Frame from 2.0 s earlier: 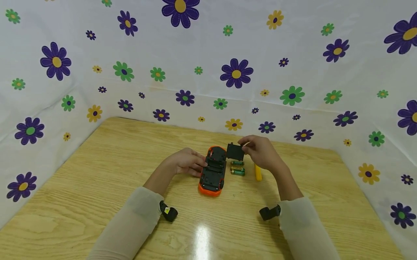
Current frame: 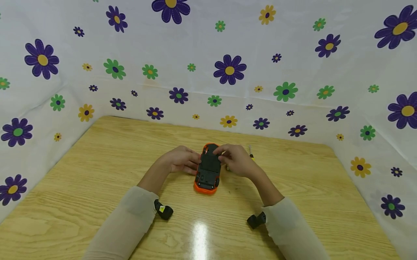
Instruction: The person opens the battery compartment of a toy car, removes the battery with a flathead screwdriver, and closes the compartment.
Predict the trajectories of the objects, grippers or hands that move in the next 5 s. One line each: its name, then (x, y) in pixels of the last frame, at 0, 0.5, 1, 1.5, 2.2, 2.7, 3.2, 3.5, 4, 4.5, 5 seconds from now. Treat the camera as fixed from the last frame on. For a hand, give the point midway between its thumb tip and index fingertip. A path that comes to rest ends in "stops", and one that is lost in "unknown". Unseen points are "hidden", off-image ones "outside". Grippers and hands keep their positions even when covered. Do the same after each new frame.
right hand: (217, 155) (217, 155) (217, 155) (216, 157) (214, 159) (214, 161) (214, 162) (214, 162) (214, 161) (212, 160) (208, 158)

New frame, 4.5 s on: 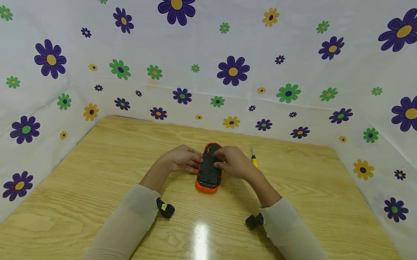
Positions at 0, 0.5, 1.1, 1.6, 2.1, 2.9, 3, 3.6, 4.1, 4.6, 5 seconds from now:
left hand: (205, 157) (205, 157) (206, 155) (203, 153) (207, 153) (212, 154) (213, 154) (203, 147) (196, 158) (202, 160) (202, 158)

